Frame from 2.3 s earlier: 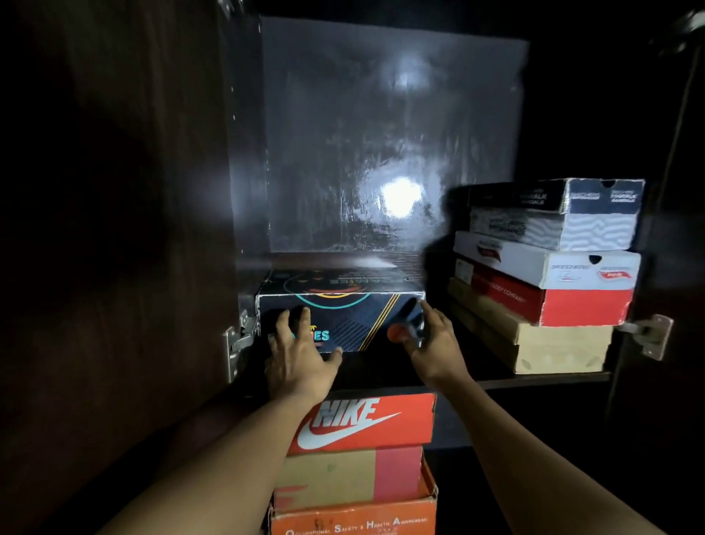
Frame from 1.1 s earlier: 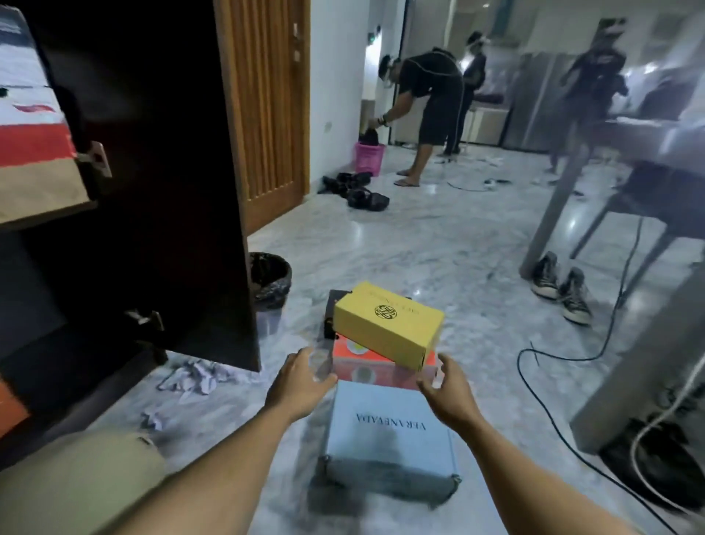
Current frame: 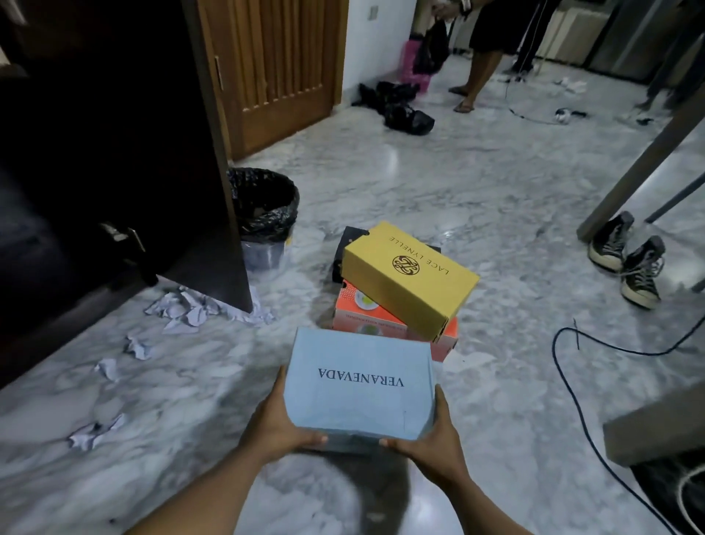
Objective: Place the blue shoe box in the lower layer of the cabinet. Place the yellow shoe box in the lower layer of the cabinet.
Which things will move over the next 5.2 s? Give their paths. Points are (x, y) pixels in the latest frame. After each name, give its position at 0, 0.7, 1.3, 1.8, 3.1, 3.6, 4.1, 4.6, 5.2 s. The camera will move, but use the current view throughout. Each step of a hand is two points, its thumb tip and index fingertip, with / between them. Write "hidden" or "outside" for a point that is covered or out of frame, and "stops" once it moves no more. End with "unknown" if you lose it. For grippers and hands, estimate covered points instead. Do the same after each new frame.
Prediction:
light blue Veranevada shoe box: (359, 388) outside hidden outside outside stops
left hand: (326, 445)/(301, 366) outside unknown
right hand: (382, 444)/(426, 382) outside unknown

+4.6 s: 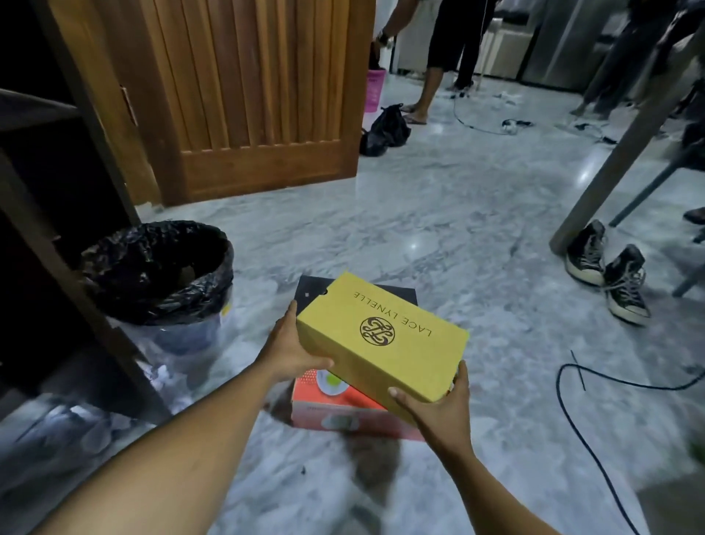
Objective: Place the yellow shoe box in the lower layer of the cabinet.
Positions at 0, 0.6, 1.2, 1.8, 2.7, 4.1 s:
yellow Lace Lynelle shoe box: (380, 344) (369, 358) outside hidden hidden hidden
left hand: (339, 364)/(291, 299) (329, 390)/(287, 323) outside unknown
right hand: (391, 396)/(436, 360) (398, 405)/(445, 343) outside/(274, 457) unknown

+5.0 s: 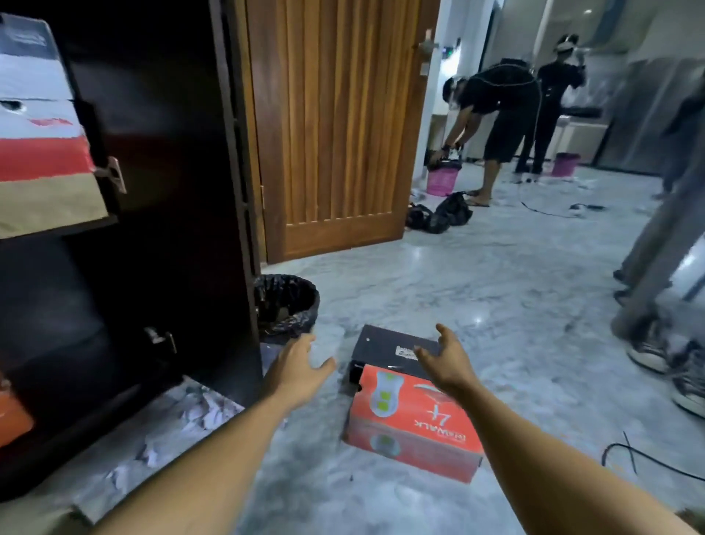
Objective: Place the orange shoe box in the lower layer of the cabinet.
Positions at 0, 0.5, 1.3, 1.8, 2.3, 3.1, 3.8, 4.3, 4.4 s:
orange GoWalk shoe box: (416, 421) (416, 405) (398, 407) (248, 479) outside outside outside outside outside
left hand: (335, 359)/(317, 338) (386, 421)/(372, 385) (372, 445)/(346, 395) outside/(181, 478) outside unknown
right hand: (416, 350)/(438, 328) (445, 445)/(470, 415) (423, 448)/(447, 409) (287, 512)/(313, 453) (62, 457)/(108, 377) outside outside outside outside

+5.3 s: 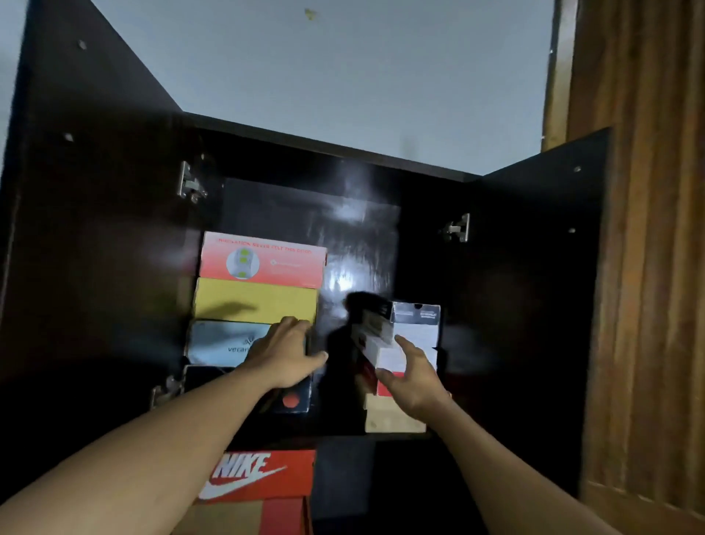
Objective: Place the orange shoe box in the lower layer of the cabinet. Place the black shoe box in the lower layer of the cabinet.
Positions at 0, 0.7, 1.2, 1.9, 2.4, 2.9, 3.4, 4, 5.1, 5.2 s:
black Onitsuka Tiger shoe box: outside outside outside outside outside outside outside (304, 521) (289, 230) (285, 228)
left hand: (327, 351)/(309, 320) outside outside outside outside outside outside outside/(217, 487) (246, 238)/(229, 217) (242, 234)/(232, 207)
right hand: (379, 367)/(397, 333) outside outside outside outside outside outside outside/(402, 511) (337, 248)/(352, 241) (336, 244)/(347, 233)

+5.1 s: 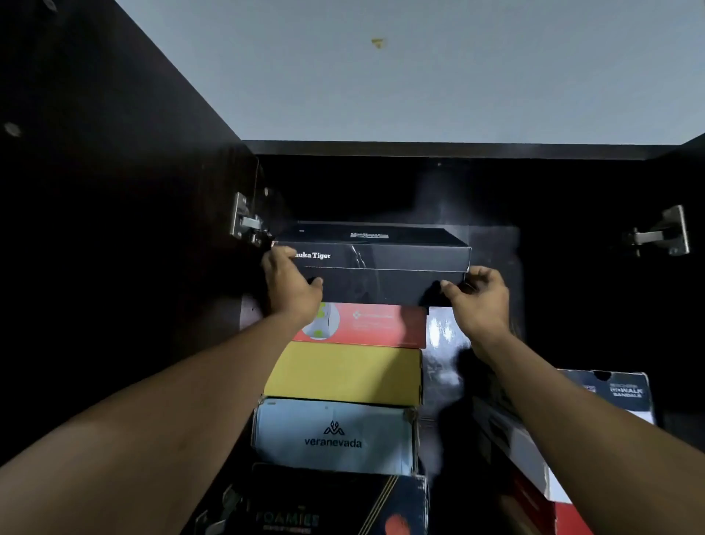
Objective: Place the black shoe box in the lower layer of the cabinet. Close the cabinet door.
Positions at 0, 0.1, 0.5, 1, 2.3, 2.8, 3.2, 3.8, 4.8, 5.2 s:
black Onitsuka Tiger shoe box: (371, 265) (366, 262) (355, 254) (368, 264) stops
dark wooden cabinet door: (116, 287) (116, 287) (116, 287) (116, 287) (116, 287) (157, 393) (191, 401) (319, 413) (321, 391) (333, 414)
left hand: (316, 281)/(294, 255) (311, 277)/(297, 244) (319, 289)/(304, 249) (330, 299)/(312, 271) outside outside outside/(5, 151) (393, 429)/(398, 308) (360, 474)/(371, 387) (632, 520)/(549, 376)
right hand: (442, 284)/(463, 273) (440, 279)/(454, 262) (415, 287)/(431, 267) (404, 300)/(420, 277) (230, 329)/(327, 212) outside outside (456, 510)/(449, 412) (451, 454)/(450, 380) outside

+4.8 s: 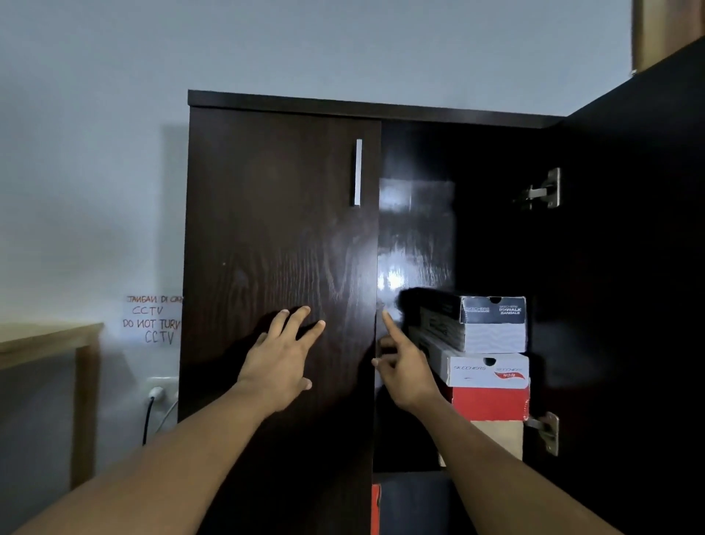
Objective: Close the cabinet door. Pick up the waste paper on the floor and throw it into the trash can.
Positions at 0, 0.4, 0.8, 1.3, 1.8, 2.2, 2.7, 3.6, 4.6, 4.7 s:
dark wooden cabinet door: (280, 320) (290, 334) stops
dark wooden cabinet door: (633, 303) (633, 303) (633, 303) outside (607, 390) (501, 349) (474, 342) outside stops
left hand: (313, 377)/(320, 314) (472, 368)/(440, 291) outside outside (619, 389)/(592, 256) (449, 438)/(421, 335) (398, 415)/(383, 342) (402, 432)/(384, 352) outside outside
right hand: (380, 358)/(383, 306) (605, 409)/(607, 333) outside outside (603, 502)/(585, 444) (457, 474)/(470, 387) (448, 447)/(458, 368) (463, 437)/(458, 366) outside outside

